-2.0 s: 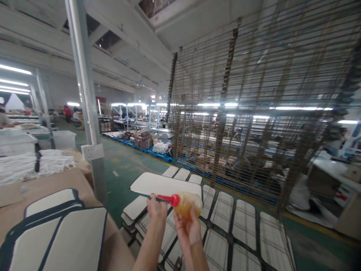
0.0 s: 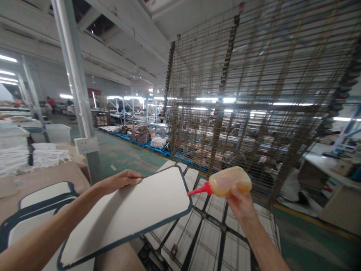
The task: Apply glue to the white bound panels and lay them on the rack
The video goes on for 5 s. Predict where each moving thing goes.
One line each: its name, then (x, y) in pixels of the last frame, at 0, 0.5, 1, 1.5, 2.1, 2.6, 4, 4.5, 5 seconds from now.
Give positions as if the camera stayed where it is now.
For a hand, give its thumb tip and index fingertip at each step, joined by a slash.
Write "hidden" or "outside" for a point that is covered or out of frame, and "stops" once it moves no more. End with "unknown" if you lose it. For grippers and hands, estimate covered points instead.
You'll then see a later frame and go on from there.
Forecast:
glue bottle with red nozzle: (228, 182) (235, 188) (232, 188) (226, 186) (221, 186) (219, 190) (209, 206) (209, 209) (206, 210)
white panel with dark binding: (130, 213) (134, 213) (141, 208) (148, 206) (155, 202) (157, 202) (155, 186) (152, 183) (156, 178)
left hand: (144, 182)/(144, 189) (144, 180)/(144, 188) (146, 183)/(144, 190) (151, 181)/(149, 185) (157, 178)/(152, 180) (158, 175)/(154, 176) (150, 171)/(149, 172) (144, 172)/(143, 173) (142, 173)/(143, 171)
right hand: (232, 185)/(233, 176) (236, 191)/(239, 182) (233, 190)/(238, 182) (227, 186)/(231, 180) (221, 186)/(226, 179) (219, 190)/(224, 181) (211, 209)/(213, 198) (210, 211)/(214, 201) (207, 210)/(212, 203)

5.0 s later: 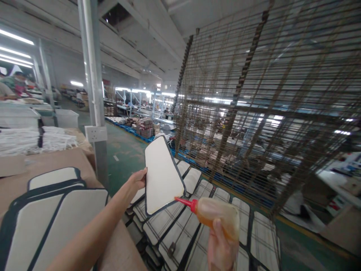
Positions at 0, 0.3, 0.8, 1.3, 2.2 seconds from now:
glue bottle with red nozzle: (217, 215) (214, 201) (238, 176) (247, 183) (262, 197)
white panel with dark binding: (162, 175) (166, 167) (187, 201) (192, 207) (215, 218)
left hand: (149, 167)/(150, 166) (152, 165)/(153, 163) (184, 176)/(181, 177) (191, 181)/(187, 179) (213, 199)/(212, 189)
right hand: (219, 216)/(223, 209) (218, 201)/(221, 191) (240, 177)/(244, 171) unknown

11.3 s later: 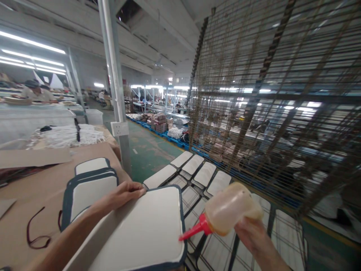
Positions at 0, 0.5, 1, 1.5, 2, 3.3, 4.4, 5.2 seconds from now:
glue bottle with red nozzle: (230, 209) (230, 175) (229, 187) (241, 192) (245, 186) (239, 199) (231, 191) (217, 186)
white panel with dark binding: (133, 237) (135, 231) (138, 237) (136, 234) (132, 218) (127, 208) (146, 210) (137, 214)
left hand: (147, 192)/(138, 200) (161, 198)/(154, 206) (168, 206)/(165, 212) (164, 196)/(154, 205) (159, 182)/(150, 190) (148, 171)/(141, 179) (150, 181)/(149, 184) (143, 182)/(143, 187)
right hand: (238, 215)/(232, 188) (238, 182)/(228, 161) (241, 196)/(224, 169) (247, 201)/(238, 171) (251, 196)/(248, 168) (244, 209)/(244, 181) (232, 193)/(238, 182) (218, 188)/(225, 176)

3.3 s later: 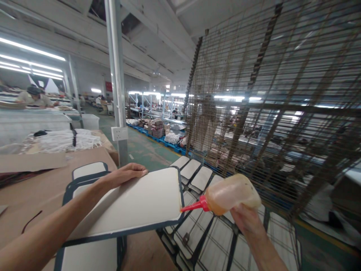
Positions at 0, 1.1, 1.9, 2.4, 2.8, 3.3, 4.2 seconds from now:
glue bottle with red nozzle: (230, 195) (224, 189) (212, 185) (204, 186) (205, 188) (207, 189) (205, 198)
white panel with dark binding: (130, 205) (146, 209) (138, 213) (136, 218) (139, 217) (144, 210) (146, 199)
left hand: (149, 172)/(142, 180) (150, 182)/(149, 186) (143, 183)/(143, 188) (142, 179)/(140, 184) (145, 175)/(142, 180) (148, 170)/(144, 174) (144, 167)/(143, 171)
right hand: (233, 202)/(234, 179) (224, 190)/(230, 181) (212, 186)/(218, 176) (205, 187)/(208, 180) (205, 189)/(207, 181) (207, 192)/(209, 177) (206, 202)/(207, 181)

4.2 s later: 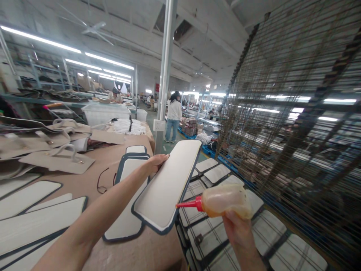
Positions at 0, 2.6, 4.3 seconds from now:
glue bottle with red nozzle: (225, 202) (213, 198) (240, 198)
white panel with dark binding: (169, 183) (186, 169) (161, 181)
left hand: (172, 156)/(171, 159) (177, 171)/(184, 167) (175, 165)/(174, 167)
right hand: (225, 205)/(231, 186) (219, 200)/(213, 196) (245, 199)/(244, 193)

